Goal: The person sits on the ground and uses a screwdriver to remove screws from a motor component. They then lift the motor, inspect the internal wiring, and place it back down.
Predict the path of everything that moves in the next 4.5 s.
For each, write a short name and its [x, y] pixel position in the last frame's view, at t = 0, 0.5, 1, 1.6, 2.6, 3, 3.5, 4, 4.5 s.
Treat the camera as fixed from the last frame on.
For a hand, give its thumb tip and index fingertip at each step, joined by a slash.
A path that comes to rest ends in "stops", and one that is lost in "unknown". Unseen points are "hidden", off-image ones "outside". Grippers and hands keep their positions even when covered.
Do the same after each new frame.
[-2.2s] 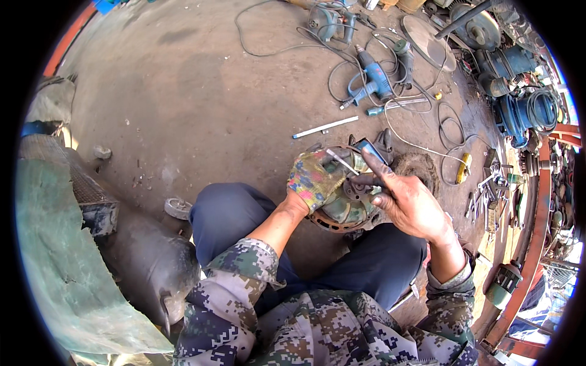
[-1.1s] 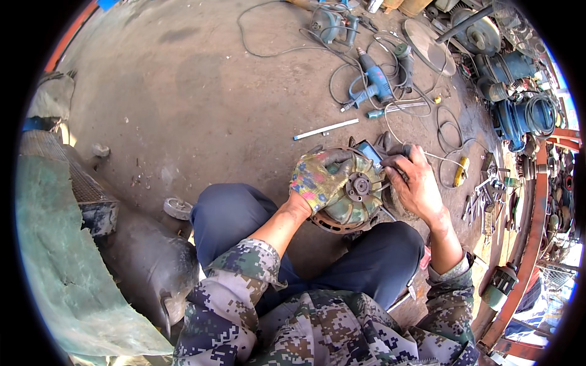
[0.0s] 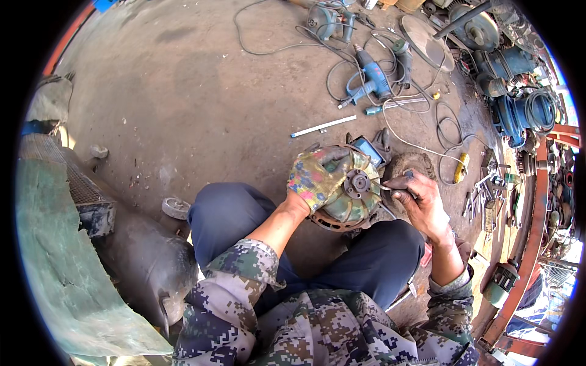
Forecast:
L-shaped hex key: [383, 187] [383, 183] [378, 176] [363, 212] [353, 148] [373, 167] [365, 184] [382, 163] [380, 182]
left hand: [347, 166]/[345, 156] [348, 166]/[348, 155] [347, 167]/[346, 159] [346, 165]/[346, 152] [348, 167]/[348, 154] [350, 172]/[350, 157] [349, 171]/[351, 158] [356, 183]/[360, 169] [358, 183]/[359, 172]
right hand: [394, 195]/[390, 185] [400, 185]/[384, 179] [401, 184]/[392, 179] [364, 211]/[360, 206] [384, 167]/[370, 160] [390, 171]/[376, 160] [367, 224]/[356, 214] [383, 146]/[367, 137] [385, 187]/[393, 176]

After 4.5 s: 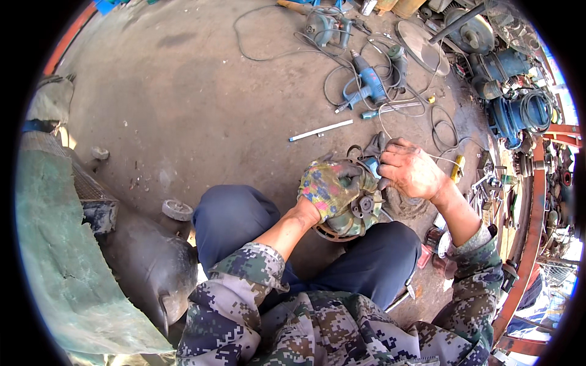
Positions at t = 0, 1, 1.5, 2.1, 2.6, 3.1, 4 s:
left hand: [358, 185]/[358, 174] [348, 163]/[342, 160] [345, 161]/[341, 159] [351, 168]/[347, 162] [351, 168]/[345, 161] [347, 166]/[340, 161] [343, 161]/[335, 158]
right hand: [384, 187]/[391, 176] [373, 184]/[381, 192] [381, 198]/[389, 194] [387, 194]/[392, 184] [383, 201]/[389, 191] [382, 194]/[389, 187] [388, 200]/[382, 192]

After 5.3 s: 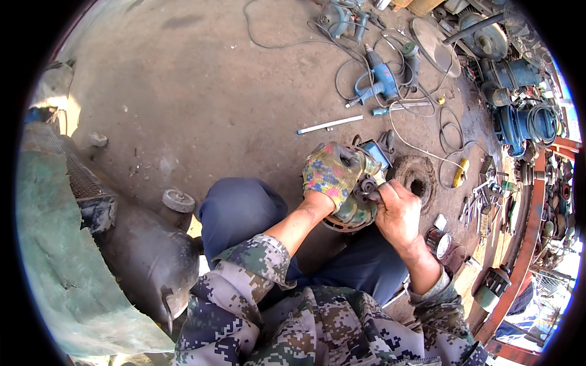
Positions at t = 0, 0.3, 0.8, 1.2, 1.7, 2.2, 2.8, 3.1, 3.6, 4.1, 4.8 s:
electric motor with fan and cable: [354, 188] [358, 190] [358, 190] [358, 192] [356, 200] [359, 203] [355, 203] [355, 200] [356, 193] [335, 183] [331, 185]
L-shaped hex key: [371, 193] [373, 198] [368, 198] [368, 197] [378, 171] [380, 213] [377, 207] [376, 207] [374, 202] [403, 229] [423, 249]
left hand: [355, 159]/[345, 157] [359, 163]/[349, 160] [361, 163]/[350, 160] [360, 164]/[350, 162] [366, 180]/[357, 172] [370, 184]/[360, 175] [370, 184]/[361, 173] [365, 176]/[356, 169] [355, 165]/[347, 161] [326, 154]/[322, 153] [317, 152]/[316, 152]
right hand: [377, 199]/[381, 196] [375, 204]/[384, 201] [374, 205]/[380, 203] [370, 206]/[378, 206] [388, 180]/[399, 180] [399, 223]/[396, 217] [397, 221]/[389, 219] [393, 221]/[388, 215] [387, 210]/[386, 207] [367, 211]/[368, 204] [427, 254]/[432, 250]

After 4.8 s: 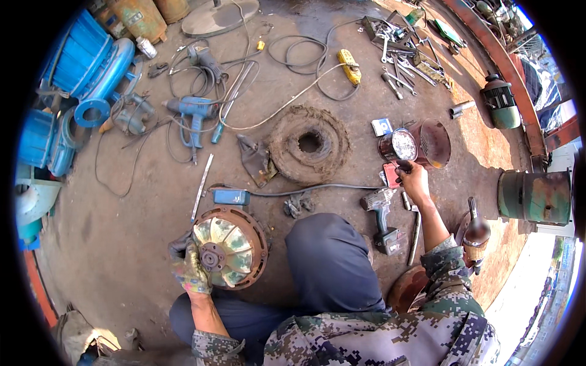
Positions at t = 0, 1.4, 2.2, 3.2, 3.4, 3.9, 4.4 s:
electric motor with fan and cable: [227, 245] [247, 252] [237, 256] stops
L-shaped hex key: [394, 165] [366, 145] stops
left hand: [191, 243]/[191, 243] [217, 259]/[215, 257] [205, 265]/[207, 267] [204, 268]/[208, 270] [202, 275]/[205, 270] [194, 277]/[200, 277] [199, 272]/[203, 274]
right hand: [398, 170]/[398, 160] [263, 208]/[269, 222] [264, 223]/[269, 239] [266, 226]/[273, 244] [265, 231]/[272, 245] [259, 238]/[266, 248] [266, 236]/[272, 247]

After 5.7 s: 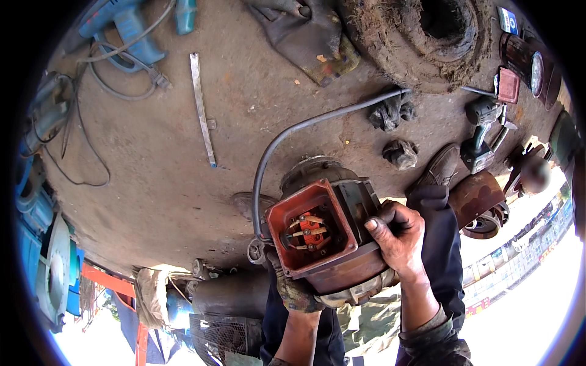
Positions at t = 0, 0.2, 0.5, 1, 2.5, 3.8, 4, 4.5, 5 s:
electric motor with fan and cable: [330, 233] [336, 232] [345, 224] [354, 220] [393, 205] [386, 212] stops
left hand: [276, 259]/[294, 239] [289, 256]/[308, 237] [305, 253]/[323, 234] [318, 249]/[334, 229] [320, 199]/[344, 193] [329, 167]/[342, 180] [325, 168]/[344, 181] [325, 164]/[340, 183] [337, 165]/[344, 175]
right hand: [361, 222]/[376, 230] [365, 221]/[383, 228] [376, 208]/[399, 219] [378, 208]/[402, 211] [443, 192]/[425, 187] [430, 191]/[418, 192] [430, 193]/[419, 194] [433, 197]/[413, 193] [429, 194]/[417, 192]

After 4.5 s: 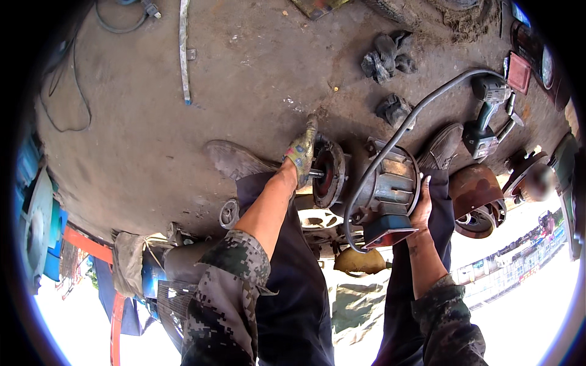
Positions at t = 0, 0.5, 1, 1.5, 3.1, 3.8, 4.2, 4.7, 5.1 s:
electric motor with fan and cable: [372, 185] [373, 181] [373, 182] [376, 184] [376, 182] [366, 180] [361, 177] [359, 134] [368, 139]
left hand: [311, 121]/[327, 144] [325, 121]/[332, 138] [323, 123]/[334, 140] [325, 117]/[332, 138] [321, 112]/[338, 135] [303, 157]/[306, 154] [291, 148]/[296, 155] [252, 111]/[265, 109] [290, 222]/[287, 199]
right hand: [429, 178]/[407, 171] [424, 174]/[411, 170] [424, 174]/[413, 170] [423, 175]/[412, 170] [425, 170]/[405, 166] [415, 176]/[393, 171] [408, 174]/[395, 168] [429, 132]/[407, 122] [433, 152]/[409, 136]

